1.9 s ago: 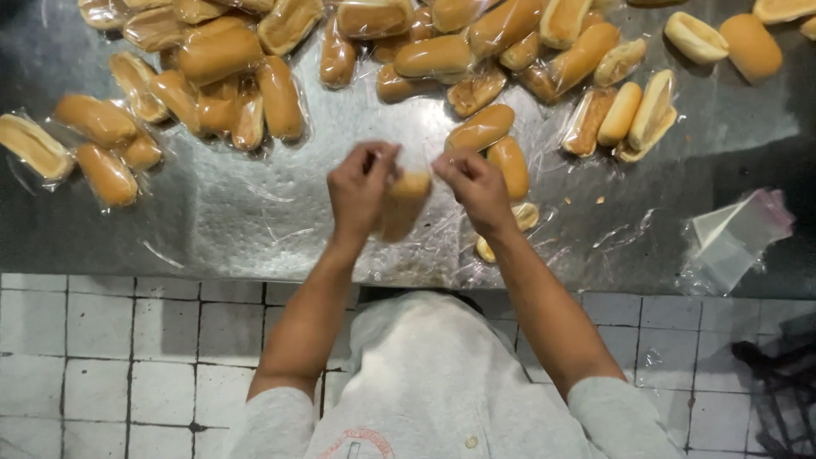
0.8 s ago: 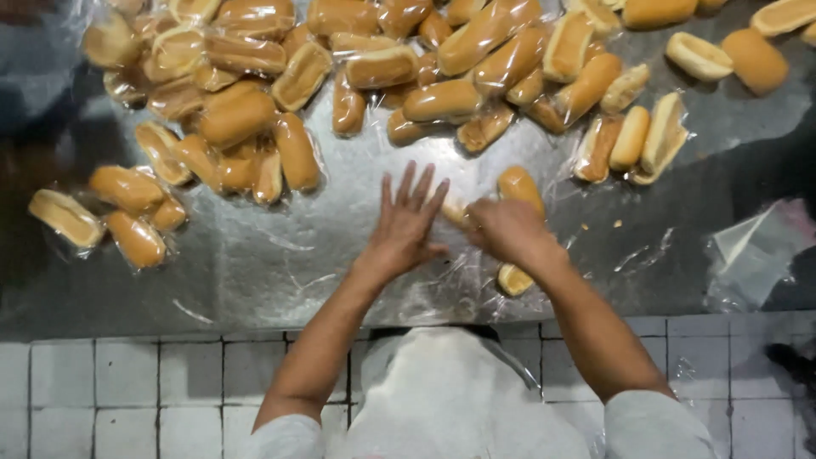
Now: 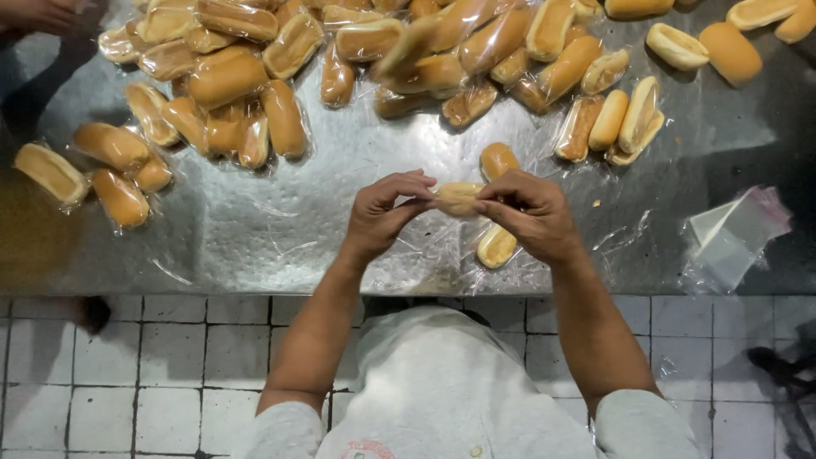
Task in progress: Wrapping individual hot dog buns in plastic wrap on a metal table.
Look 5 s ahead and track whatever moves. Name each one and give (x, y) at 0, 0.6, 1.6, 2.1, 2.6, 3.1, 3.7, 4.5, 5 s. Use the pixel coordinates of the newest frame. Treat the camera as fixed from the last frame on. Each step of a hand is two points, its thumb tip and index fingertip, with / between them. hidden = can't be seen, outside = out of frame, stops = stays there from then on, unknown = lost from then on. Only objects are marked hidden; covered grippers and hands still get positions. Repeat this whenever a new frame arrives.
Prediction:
hot dog bun in clear wrap: (459, 199) (442, 223) (373, 203) (402, 187) (178, 1) (178, 1) hidden hidden hidden
hot dog bun in clear wrap: (498, 163) (498, 163) (498, 163) (498, 163) (451, 171) (438, 211) (428, 204) (420, 197) (380, 199)
left hand: (438, 206)/(432, 197) (432, 217)/(428, 217) (366, 155)/(367, 160) (409, 244)/(409, 213) (410, 191)/(397, 148) (447, 222)/(451, 183) (454, 213)/(452, 209) (412, 150)/(410, 157) (361, 195)/(362, 183)
right hand: (471, 208)/(473, 199) (491, 217)/(483, 220) (410, 168)/(413, 167) (428, 219)/(431, 222) (481, 190)/(471, 169) (455, 193)/(455, 183) (449, 226)/(459, 218) (452, 166)/(452, 165) (422, 182)/(423, 189)

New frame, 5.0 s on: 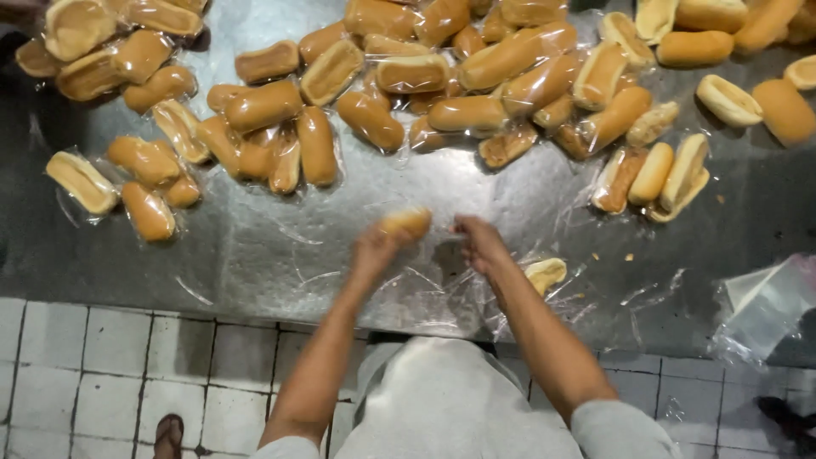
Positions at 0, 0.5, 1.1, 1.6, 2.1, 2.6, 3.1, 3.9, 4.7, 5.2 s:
hot dog bun in clear wrap: (404, 226) (182, 39) stops
hot dog bun in clear wrap: (370, 121) (364, 115) (425, 243) (499, 288) (469, 302) (445, 259) (432, 248) hidden hidden hidden
hot dog bun in clear wrap: (542, 277) (542, 277) (542, 277) (542, 277) (542, 277) (542, 277) (542, 277) (509, 222) (491, 269) (519, 289)
left hand: (392, 235)/(393, 220) (348, 223)/(341, 210) (437, 251)/(435, 218) (474, 275)/(469, 272) (472, 290)/(467, 282) (437, 201)/(434, 205) (417, 259)/(420, 244) (491, 252)/(494, 210) (467, 271)/(474, 227) (488, 272)/(488, 265)
right hand: (452, 222)/(452, 226) (381, 147)/(392, 125) (443, 230)/(446, 185) (512, 296)/(512, 291) (487, 305)/(494, 301) (479, 217)/(478, 213) (486, 263)/(486, 260) (518, 284)/(518, 284) (493, 285)/(497, 266) (522, 280)/(521, 276)

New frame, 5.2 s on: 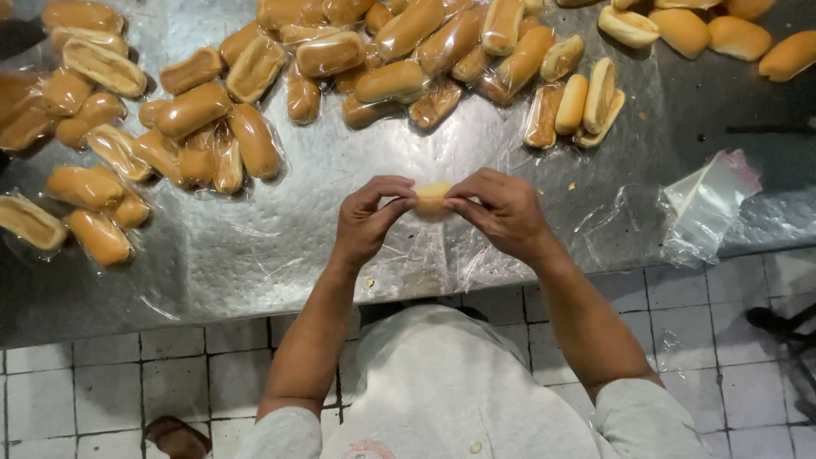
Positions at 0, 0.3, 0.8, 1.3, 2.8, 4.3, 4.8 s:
hot dog bun in clear wrap: (432, 199) (434, 198) (425, 215) (418, 221) (343, 137) (356, 209) (297, 160)
left hand: (416, 204)/(414, 196) (416, 202)/(420, 199) (424, 224)/(425, 217) (410, 189)/(410, 194) (386, 192)/(380, 149) (364, 187)/(360, 189) (298, 199)/(294, 185)
right hand: (445, 201)/(443, 197) (456, 200)/(455, 199) (425, 238)/(433, 231) (483, 204)/(480, 176) (408, 164)/(388, 164) (403, 193)/(405, 193) (411, 141)/(417, 150)

